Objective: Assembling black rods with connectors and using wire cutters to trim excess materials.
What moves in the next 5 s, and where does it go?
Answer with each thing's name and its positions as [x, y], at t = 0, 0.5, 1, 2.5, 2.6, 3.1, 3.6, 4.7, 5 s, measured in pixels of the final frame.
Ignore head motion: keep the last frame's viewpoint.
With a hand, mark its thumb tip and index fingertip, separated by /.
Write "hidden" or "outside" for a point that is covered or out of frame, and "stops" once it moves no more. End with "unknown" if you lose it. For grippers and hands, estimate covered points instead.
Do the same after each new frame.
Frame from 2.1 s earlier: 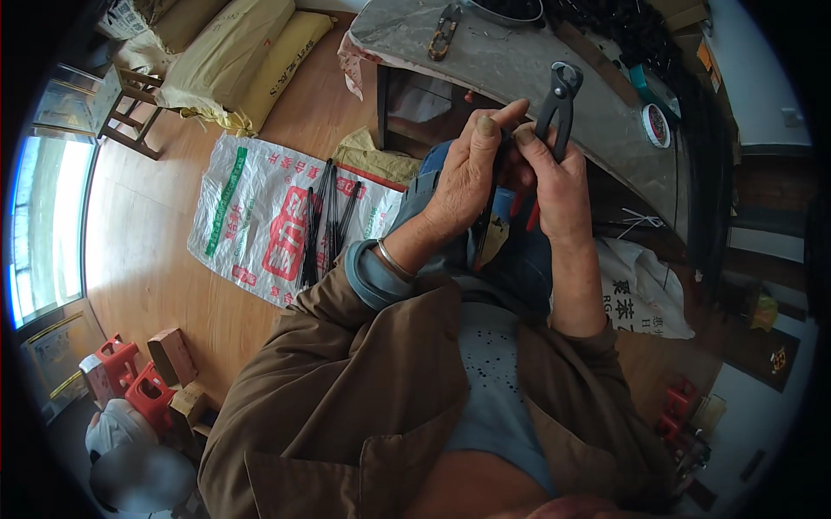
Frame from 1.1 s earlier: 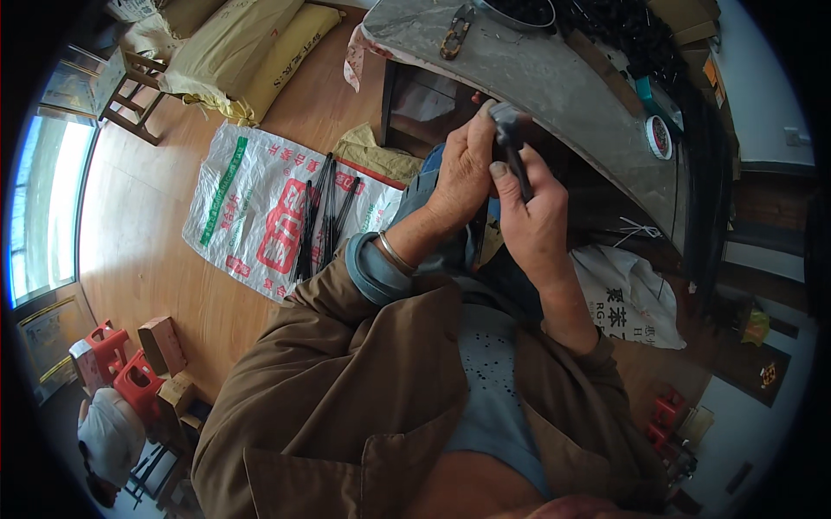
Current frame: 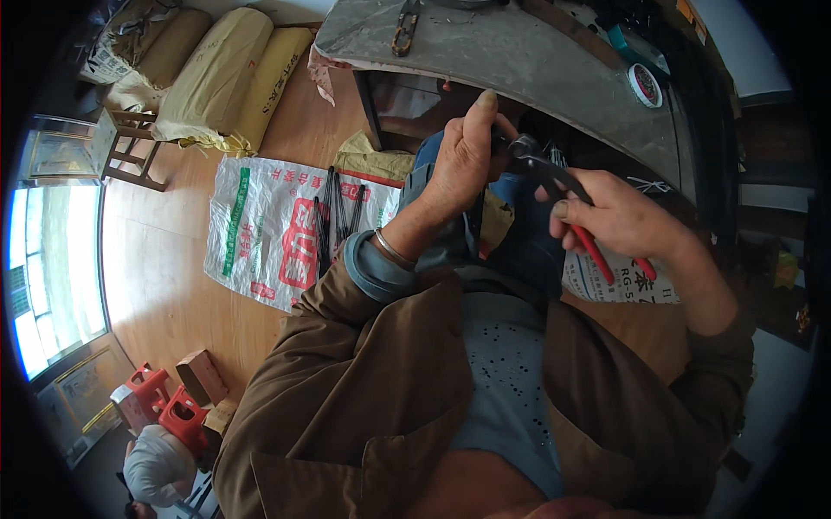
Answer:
red-handled wire cutters: [574, 202] [571, 153] [622, 91] [638, 107] stops
bundle of black rods with connector: [475, 210] [495, 174] [259, 178] [348, 199] [352, 199] hidden hidden hidden hidden
bundle of long black rods: hidden hidden [724, 113] [731, 129] [750, 135] hidden hidden [699, 34] [692, 35]
left hand: [483, 94]/[511, 151] [478, 67]/[518, 107] [175, 119]/[177, 117] [340, 178]/[339, 183] [352, 172]/[352, 173] [689, 140]/[671, 148] unknown
right hand: [556, 202]/[545, 201] [548, 168]/[550, 160] [594, 93]/[612, 88] [716, 102]/[721, 104] [732, 102]/[735, 103] [755, 63]/[758, 64] [637, 68]/[641, 71] [649, 43]/[606, 36] [625, 61]/[585, 57]

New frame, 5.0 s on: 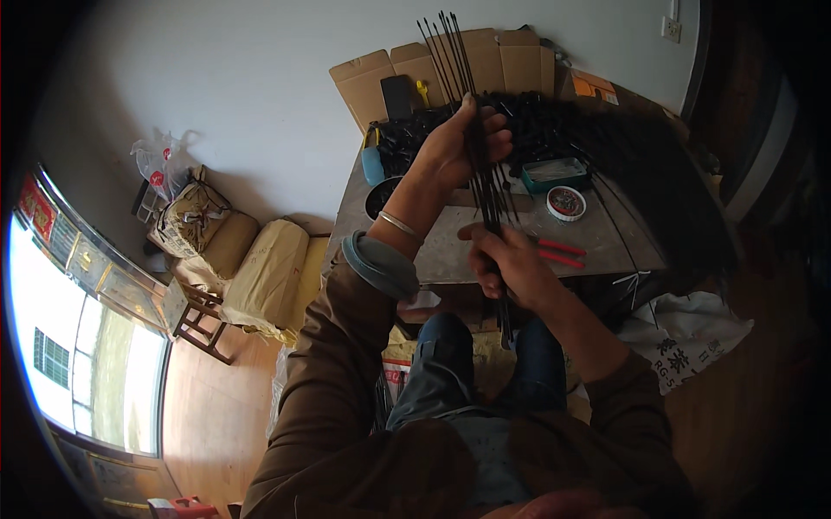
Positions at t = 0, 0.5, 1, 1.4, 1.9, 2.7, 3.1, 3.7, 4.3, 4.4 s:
bundle of long black rods: [486, 182] [471, 160] [477, 185] [453, 220] [481, 221] [487, 207] [486, 200] [465, 214] [470, 223] [469, 223]
left hand: [470, 100]/[494, 113] [468, 120]/[483, 123] [486, 177]/[505, 171] [468, 245]/[490, 231] [498, 252]/[506, 247] [490, 210]/[498, 191] [488, 199]/[495, 190] [486, 192]/[493, 187] stops
right hand: [478, 229]/[462, 240] [528, 242]/[531, 227] [522, 218]/[522, 184] [477, 206]/[473, 197] [482, 153]/[463, 148] [472, 229]/[460, 225] [549, 170]/[550, 165] [531, 142]/[528, 144] [540, 195]/[525, 188] [540, 196]/[525, 189]

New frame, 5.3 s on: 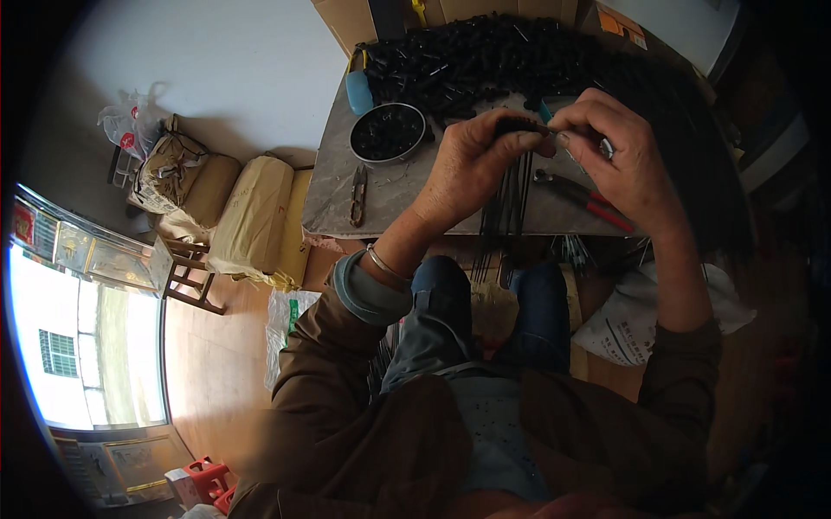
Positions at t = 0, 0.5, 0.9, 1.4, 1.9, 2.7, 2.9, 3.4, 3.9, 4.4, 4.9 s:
bundle of long black rods: [512, 184] [512, 190] [516, 190] [513, 189] [518, 186] [510, 196] [516, 204] stops
thin metal wire: [548, 131] [552, 129] [549, 131] [545, 138] [547, 121] [548, 104] [548, 101] [591, 131] [603, 127] [599, 135] [577, 149]
thin metal wire: hidden hidden hidden hidden hidden [566, 100] [556, 107] [526, 128] [527, 129] [525, 126] [519, 125]
left hand: [536, 139]/[546, 134] [543, 153]/[555, 134] [547, 160]/[556, 136] [537, 166]/[534, 124] [537, 219]/[537, 185] [524, 243]/[512, 172] [523, 252]/[512, 181] stops
right hand: [572, 136]/[562, 125] [565, 131]/[563, 126] [561, 134]/[557, 126] [534, 138]/[542, 120] [514, 120]/[524, 115] [576, 107]/[579, 104] [583, 98]/[586, 96] [540, 125]/[533, 120] [545, 125]/[537, 118] [541, 124]/[533, 118] [530, 118]/[526, 113]

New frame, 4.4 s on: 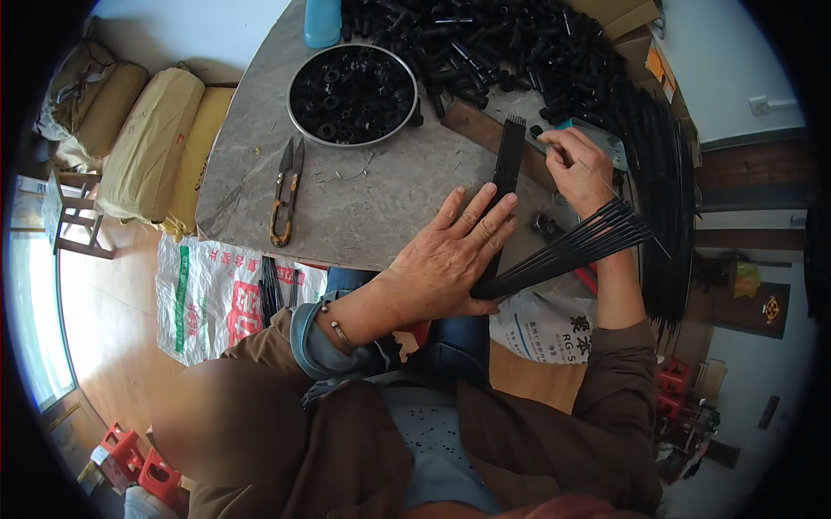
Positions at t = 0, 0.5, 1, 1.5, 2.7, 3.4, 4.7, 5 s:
bundle of long black rods: [500, 253] [500, 247] [497, 243] [487, 235] [475, 241] [478, 242] [484, 237] [484, 235]
thin metal wire: [632, 217] [596, 211] [542, 209] [501, 215] [472, 238] [483, 237] [499, 233] [506, 209]
thin metal wire: [535, 140] [529, 137] [518, 127] [510, 120] [505, 136] [502, 134] [492, 126] [487, 124]
left hand: [496, 309]/[510, 226] [488, 309]/[508, 221] [481, 311]/[503, 220] [478, 312]/[501, 216] [468, 325]/[495, 235] [472, 326]/[493, 232] [464, 318]/[500, 231] [470, 320]/[494, 229]
right hand: [555, 149]/[548, 136] [545, 135]/[545, 128] [535, 129]/[533, 129] [531, 129]/[531, 116] [546, 140]/[541, 132] [542, 141]/[534, 137] [527, 135]/[525, 130] [519, 168]/[510, 148]

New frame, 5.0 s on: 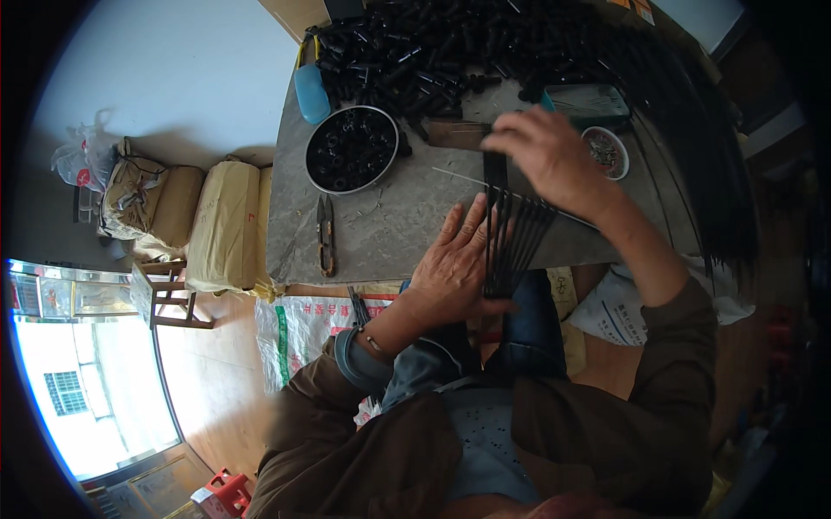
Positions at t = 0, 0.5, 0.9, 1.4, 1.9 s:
bundle of long black rods: [504, 227] [366, 241] [473, 344] [486, 305] [476, 274]
left hand: [513, 309]/[511, 219] [387, 203]/[360, 55] [471, 359]/[465, 338] [496, 322]/[498, 324] [491, 313]/[502, 311]
right hand: [514, 156]/[499, 142] [460, 322]/[447, 307] [506, 358]/[512, 355] [482, 408]/[469, 381] [471, 364]/[466, 348]

